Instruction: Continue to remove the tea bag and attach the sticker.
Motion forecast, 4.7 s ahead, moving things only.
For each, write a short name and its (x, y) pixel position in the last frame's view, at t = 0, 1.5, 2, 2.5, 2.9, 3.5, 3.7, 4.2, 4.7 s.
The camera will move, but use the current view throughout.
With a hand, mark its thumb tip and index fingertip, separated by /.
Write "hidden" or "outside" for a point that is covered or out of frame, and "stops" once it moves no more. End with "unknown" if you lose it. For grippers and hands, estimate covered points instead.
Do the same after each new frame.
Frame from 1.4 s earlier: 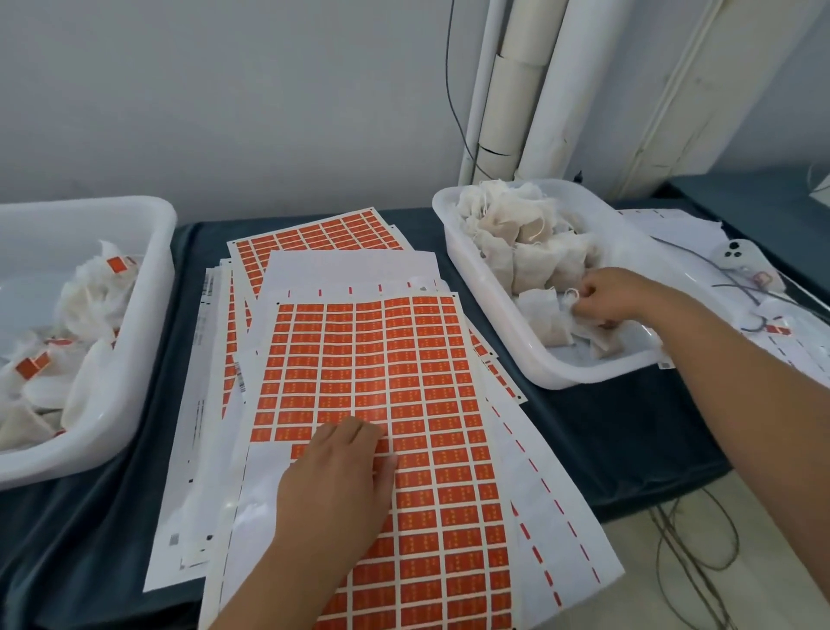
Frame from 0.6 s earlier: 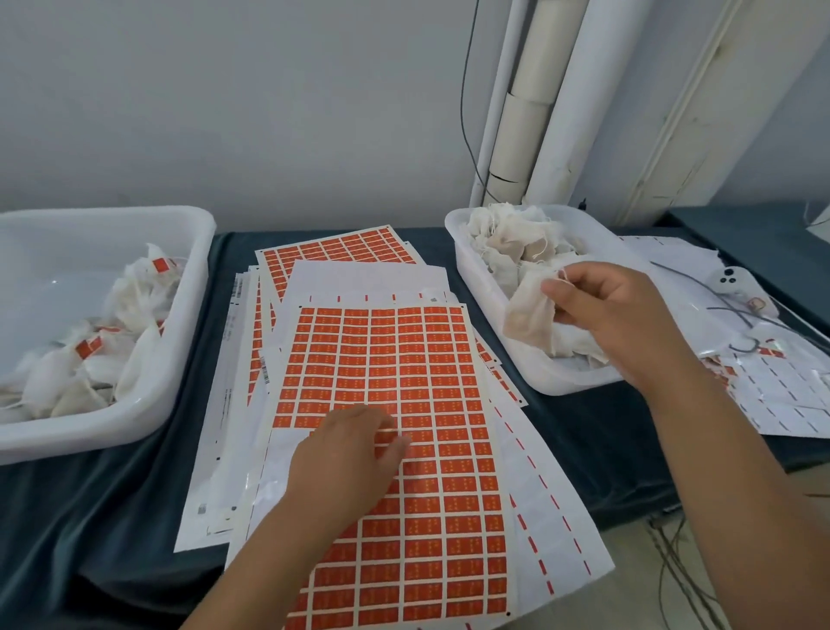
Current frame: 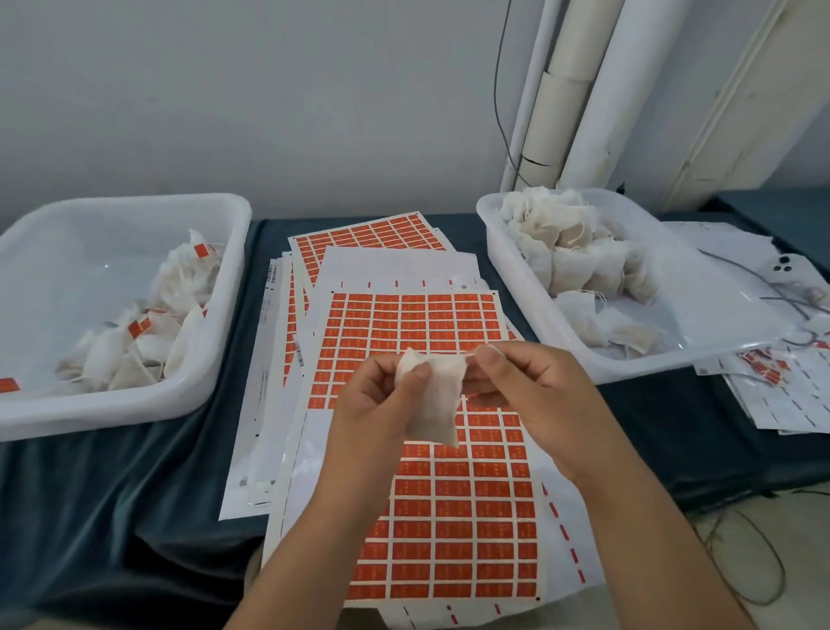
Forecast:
white tea bag with string: (432, 396) (431, 478) (447, 493) hidden hidden hidden hidden (426, 451) (425, 471)
small orange sticker: hidden hidden hidden (333, 394) (333, 401) (333, 410) (333, 412) (390, 379) (384, 375)
sheet of orange stickers: (412, 429) (412, 429) (408, 429) (411, 415) (419, 446) (416, 450) (414, 452) (408, 442) (413, 443)
left hand: (422, 358)/(422, 359) (422, 413)/(435, 437) (303, 370)/(300, 370) (320, 399)/(319, 380) (321, 416)/(293, 361) (323, 423)/(283, 366) (323, 423)/(283, 363) (310, 410)/(274, 369) (374, 385)/(389, 382)
right hand: (484, 344)/(455, 351) (471, 357)/(463, 374) (420, 376)/(403, 385) (331, 405)/(334, 382) (344, 426)/(339, 406) (331, 430)/(331, 419) (333, 430)/(338, 421) (410, 365)/(397, 384) (413, 373)/(394, 380)

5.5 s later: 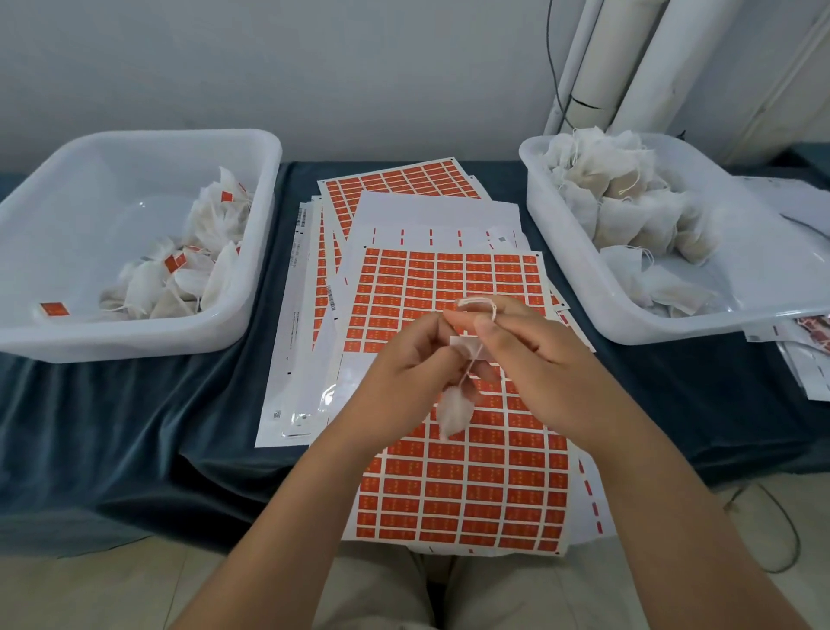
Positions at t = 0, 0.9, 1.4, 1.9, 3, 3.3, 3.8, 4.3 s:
white tea bag with string: (454, 410) (432, 430) (421, 441) (405, 446) (402, 453) (396, 459) (394, 467) (388, 461)
small orange sticker: (464, 346) (458, 355) (461, 359) (451, 373) (450, 383) (447, 386) (445, 392) (452, 405)
left hand: (458, 344)/(466, 356) (448, 344)/(457, 385) (448, 337)/(464, 354) (446, 354)/(452, 380) (449, 353)/(458, 389) (415, 357)/(441, 396) (448, 374)/(448, 399) (458, 376)/(454, 403)
right hand: (483, 311)/(442, 306) (468, 331)/(476, 364) (469, 336)/(472, 372) (468, 352)/(466, 384) (459, 359)/(454, 383) (461, 373)/(456, 377) (459, 363)/(452, 392) (459, 335)/(445, 380)

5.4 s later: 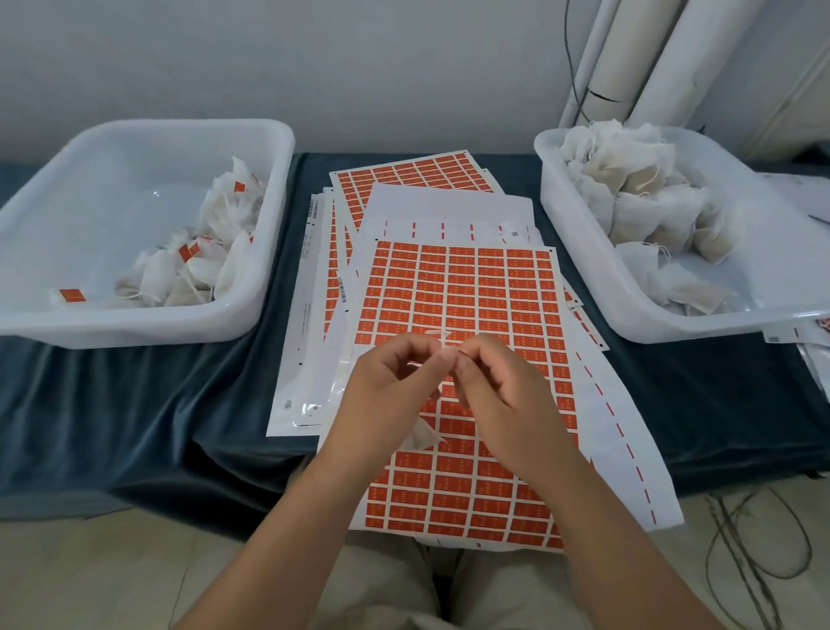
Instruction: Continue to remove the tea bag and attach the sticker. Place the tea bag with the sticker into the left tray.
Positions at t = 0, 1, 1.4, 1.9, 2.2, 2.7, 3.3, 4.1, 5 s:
white tea bag with string: (419, 435) hidden hidden (197, 241) stops
white tea bag with string: (641, 266) (641, 266) (641, 266) (641, 266) (641, 266) (679, 243) (665, 272) (509, 352) (470, 382)
left hand: (448, 343)/(456, 353) (239, 216)/(227, 231) (223, 142)/(246, 165) (456, 339)/(445, 354) (454, 340)/(443, 355) (453, 339)/(441, 354) (458, 342)/(444, 362) (525, 311)/(526, 312) (499, 329)/(489, 321)
right hand: (454, 355)/(445, 373) (472, 371)/(435, 389) (497, 331)/(475, 347) (643, 213)/(637, 213) (672, 297)/(690, 289) (699, 219)/(712, 228) (677, 259)/(683, 273) (525, 328)/(519, 306) (520, 325)/(497, 320)

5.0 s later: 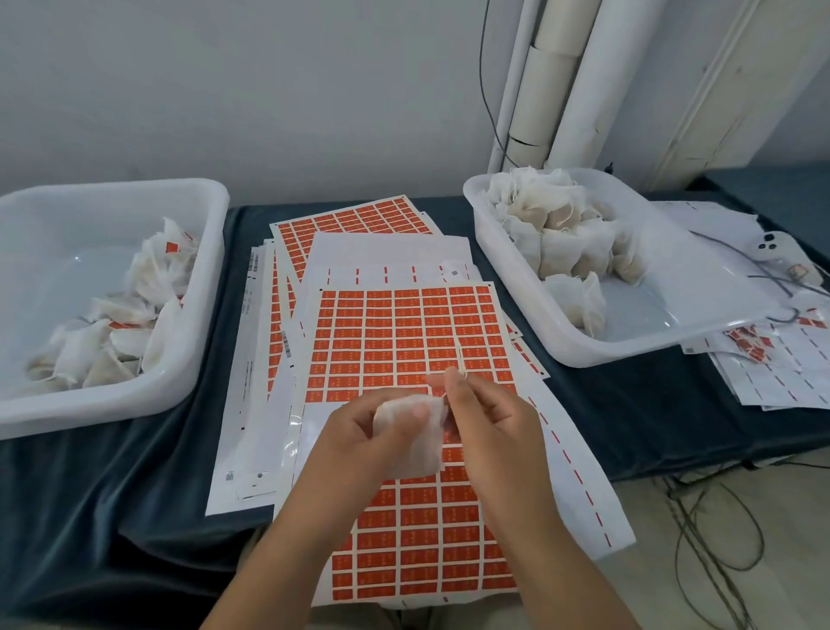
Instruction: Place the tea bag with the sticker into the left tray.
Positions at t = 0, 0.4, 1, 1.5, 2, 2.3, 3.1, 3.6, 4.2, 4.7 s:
white tea bag with string: (411, 435) (411, 444) (406, 468) (431, 451) (440, 431) (444, 422) (420, 436) (403, 447) (428, 462) (425, 465)
small orange sticker: hidden hidden hidden (321, 394) (321, 394) (327, 381) (349, 365) (361, 363) (376, 384) (393, 405)
left hand: (430, 381)/(423, 372) (415, 382)/(430, 399) (406, 401)/(431, 423) (277, 363)/(279, 354) (310, 401)/(308, 401) (307, 388)/(317, 391) (305, 394)/(313, 402) (350, 364)/(368, 370) (372, 382)/(376, 390) (397, 393)/(403, 399)
right hand: (450, 374)/(430, 371) (451, 373)/(420, 373) (476, 361)/(445, 379) (436, 358)/(411, 375) (375, 356)/(359, 378) (318, 391)/(325, 359) (360, 351)/(349, 360) (385, 359)/(370, 361) (391, 403)/(381, 415) (403, 381)/(388, 378)

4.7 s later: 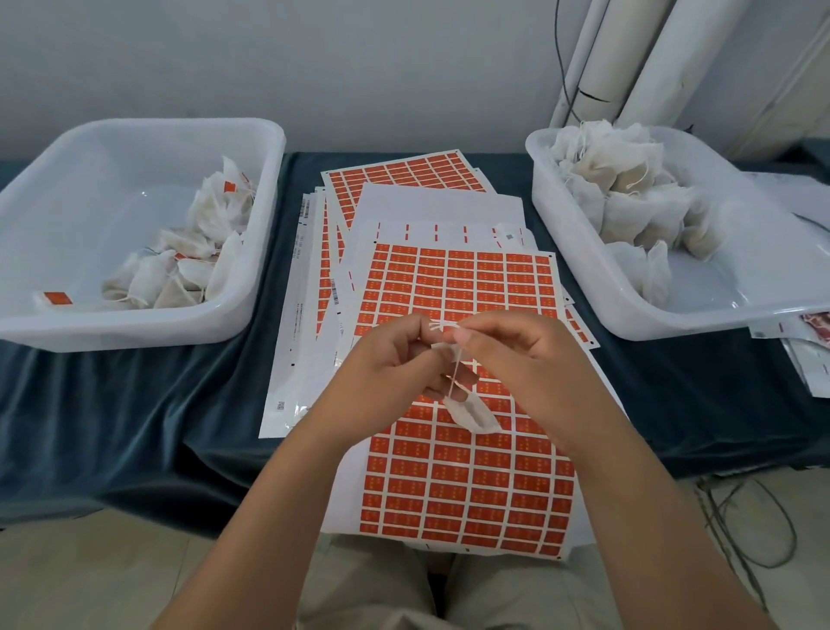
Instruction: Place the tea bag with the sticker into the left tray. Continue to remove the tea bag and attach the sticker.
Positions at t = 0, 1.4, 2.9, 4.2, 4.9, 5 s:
white tea bag with string: (472, 413) (431, 438) (423, 437) (204, 214) (176, 206) (176, 206)
small orange sticker: (446, 351) (448, 357) (443, 350) hidden (189, 221) (189, 221)
left hand: (449, 341)/(454, 348) (449, 350)/(457, 367) (435, 334)/(448, 341) (212, 163)/(219, 187) (331, 175)/(328, 205) (399, 239)/(392, 264)
right hand: (460, 328)/(446, 322) (456, 333)/(446, 327) (449, 343)/(439, 352) (447, 365)/(430, 380) (476, 314)/(461, 321) (514, 279)/(502, 287)

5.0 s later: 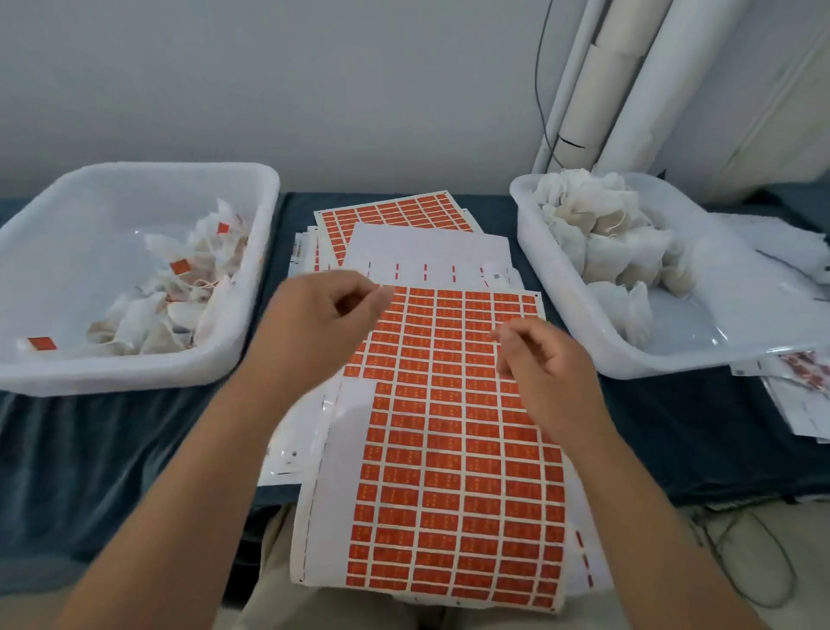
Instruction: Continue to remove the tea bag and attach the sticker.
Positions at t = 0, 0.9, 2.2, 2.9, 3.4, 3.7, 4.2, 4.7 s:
white tea bag with string: (624, 309) (628, 324) (581, 309) (424, 404) (449, 388) (578, 271) (697, 296) hidden
left hand: (388, 287)/(381, 310) (441, 382)/(431, 400) (473, 361)/(460, 365) (436, 371)/(424, 373) (416, 354)/(430, 344) (412, 346)/(430, 351) (413, 365)/(431, 378) (428, 379)/(442, 403)
right hand: (501, 325)/(489, 332) (597, 306)/(608, 301) (579, 271)/(590, 267) (467, 371)/(461, 360) (481, 353)/(479, 359) (624, 244)/(620, 241) (708, 282)/(719, 278) (589, 330)/(572, 305)

